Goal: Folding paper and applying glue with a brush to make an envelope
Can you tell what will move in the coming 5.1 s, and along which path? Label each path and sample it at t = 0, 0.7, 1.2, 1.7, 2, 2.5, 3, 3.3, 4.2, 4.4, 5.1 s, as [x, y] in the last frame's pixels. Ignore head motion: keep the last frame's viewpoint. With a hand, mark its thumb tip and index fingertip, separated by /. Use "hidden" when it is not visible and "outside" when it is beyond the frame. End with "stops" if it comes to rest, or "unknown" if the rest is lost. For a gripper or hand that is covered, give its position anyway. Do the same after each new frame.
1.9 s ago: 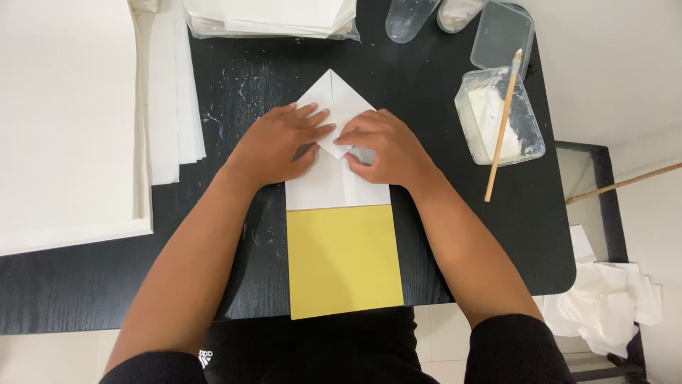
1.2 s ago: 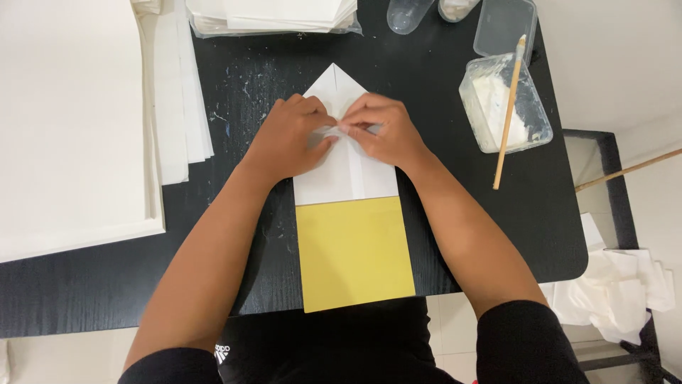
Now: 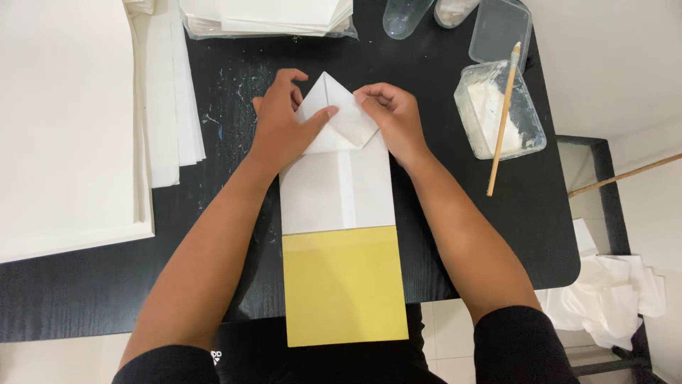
white and yellow paper envelope: [338, 215] [335, 224] [335, 222] [335, 221] [334, 205] [342, 186] [341, 194] [344, 182] [340, 192] [339, 193] [354, 192]
left hand: [334, 110]/[307, 82] [331, 177]/[333, 145] [334, 150]/[327, 145] [334, 146]/[309, 92] [332, 119]/[307, 95] [318, 127]/[298, 73] [329, 117]/[302, 86] [322, 106]/[296, 83] [325, 114]/[296, 83] [323, 109]/[294, 80] [328, 133]/[312, 77]
right hand: [360, 98]/[354, 98] [339, 135]/[350, 93] [338, 136]/[347, 97] [348, 120]/[355, 88] [340, 129]/[361, 75] [351, 119]/[374, 67] [335, 128]/[361, 74] [345, 112]/[371, 65] [341, 118]/[365, 62] [341, 119]/[362, 66] [349, 112]/[374, 78]

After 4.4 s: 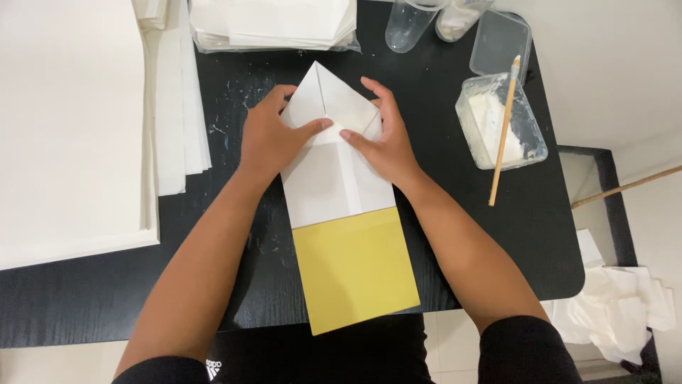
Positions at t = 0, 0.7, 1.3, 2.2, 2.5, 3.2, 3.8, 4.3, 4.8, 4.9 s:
white and yellow paper envelope: [342, 203] [357, 202] [356, 224] [350, 236] [359, 223] [361, 224] [364, 219] [362, 215] [359, 225] [359, 224]
left hand: [327, 121]/[299, 93] [333, 144]/[317, 90] [330, 127]/[323, 115] [329, 129]/[323, 129] [326, 118]/[323, 115] [328, 114]/[337, 103] [339, 125]/[344, 119] [341, 130]/[336, 103] [336, 117]/[333, 133] [336, 115]/[334, 130]
right hand: [345, 131]/[365, 79] [352, 124]/[377, 91] [335, 140]/[361, 121] [314, 158]/[339, 113] [331, 140]/[358, 98] [330, 141]/[353, 100] [339, 130]/[360, 96] [359, 114]/[367, 89] [327, 133]/[354, 106] [328, 130]/[359, 105]

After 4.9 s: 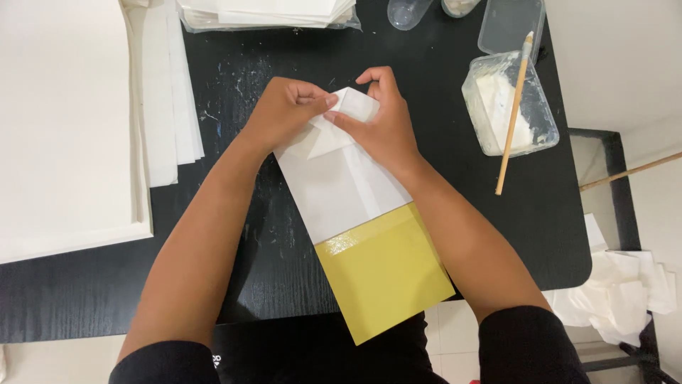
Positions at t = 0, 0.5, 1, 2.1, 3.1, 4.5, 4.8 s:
white and yellow paper envelope: [360, 213] [364, 204] [359, 197] [363, 184] [362, 194] [380, 185] [380, 185]
long wooden glue brush: [515, 113] [515, 113] [515, 113] [515, 113] [515, 113] [540, 99] [597, 89]
left hand: [335, 98]/[333, 114] [333, 96]/[330, 99] [342, 101]/[330, 74] [341, 111]/[333, 87] [333, 131]/[333, 118] [371, 148]/[365, 103] [416, 204]/[437, 153]
right hand: [327, 114]/[359, 87] [341, 98]/[376, 78] [349, 91]/[384, 65] [380, 78]/[398, 65] [360, 106]/[351, 98] [549, 87]/[546, 75] [570, 79]/[578, 72]

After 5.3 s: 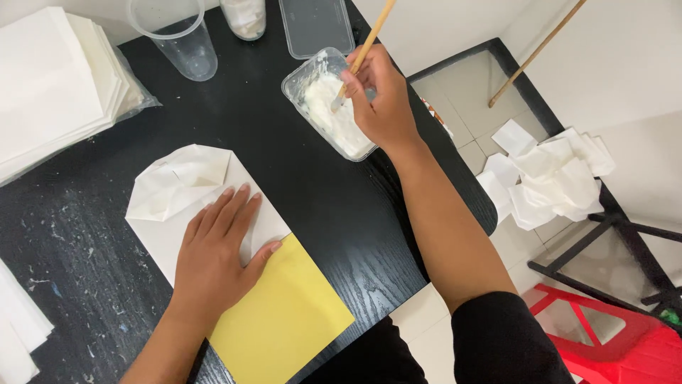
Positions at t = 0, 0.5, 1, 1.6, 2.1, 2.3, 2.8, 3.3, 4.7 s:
long wooden glue brush: [368, 45] [373, 45] [374, 43] [381, 47] [387, 51] [404, 44] [396, 41] [407, 32] [193, 110]
left hand: [275, 243]/[257, 197] [270, 240]/[254, 197] [269, 240]/[252, 197] [270, 240]/[252, 196] [270, 243]/[251, 197] [269, 241]/[252, 197] [269, 241]/[253, 197] [269, 241]/[254, 197] [258, 254]/[236, 250]
right hand: [346, 73]/[347, 67] [351, 73]/[350, 65] [351, 74]/[351, 67] [358, 68]/[355, 58] [365, 69]/[362, 53] [374, 57]/[374, 48] [364, 65]/[363, 57] [360, 67]/[358, 58] [143, 140]/[156, 119]

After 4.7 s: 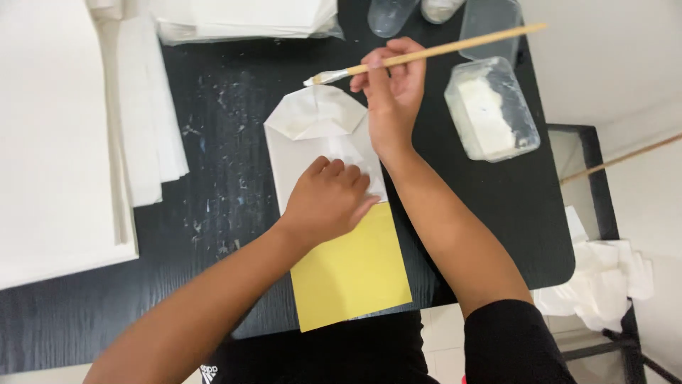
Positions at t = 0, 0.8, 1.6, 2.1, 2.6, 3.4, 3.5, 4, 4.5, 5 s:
long wooden glue brush: [426, 53] [409, 66] [405, 55] [398, 54] [397, 52] [387, 55] [385, 55] [385, 55] [380, 56] [382, 61]
left hand: [377, 197]/[356, 186] [298, 152]/[304, 147] [314, 143]/[297, 139] [322, 146]/[289, 101] [320, 149]/[283, 98] [330, 155]/[273, 97] [330, 154]/[274, 98] [330, 155]/[275, 98] stops
right hand: [373, 59]/[389, 48] [375, 70]/[381, 66] [360, 71]/[367, 62] [350, 76]/[357, 64] [347, 77]/[355, 62] [326, 93]/[331, 80] [325, 96]/[331, 79] [329, 93]/[334, 78] [328, 100]/[330, 83] [334, 101]/[338, 85]

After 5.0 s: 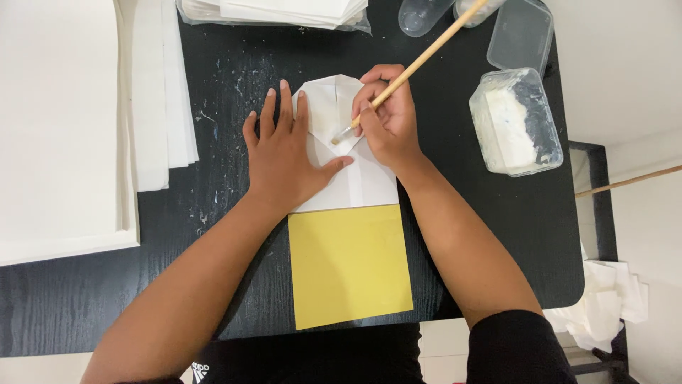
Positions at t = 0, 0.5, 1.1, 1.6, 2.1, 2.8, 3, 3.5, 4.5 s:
long wooden glue brush: [418, 62] [426, 58] [418, 60] [434, 58] [431, 71] [435, 72] [437, 69] [462, 75] [472, 72]
left hand: [351, 160]/[301, 94] [351, 162]/[301, 93] [353, 170]/[303, 94] [337, 155]/[346, 141] [337, 155]/[340, 149] [337, 157]/[342, 147] [337, 157]/[341, 147] [338, 156]/[341, 147] [333, 159]/[338, 146]
right hand: [361, 100]/[367, 84] [369, 87]/[379, 74] [372, 95]/[377, 80] [402, 71]/[410, 53] [386, 99]/[398, 91] [386, 103]/[399, 94] [381, 105]/[393, 96] [394, 108]/[408, 93] [392, 109]/[407, 90]

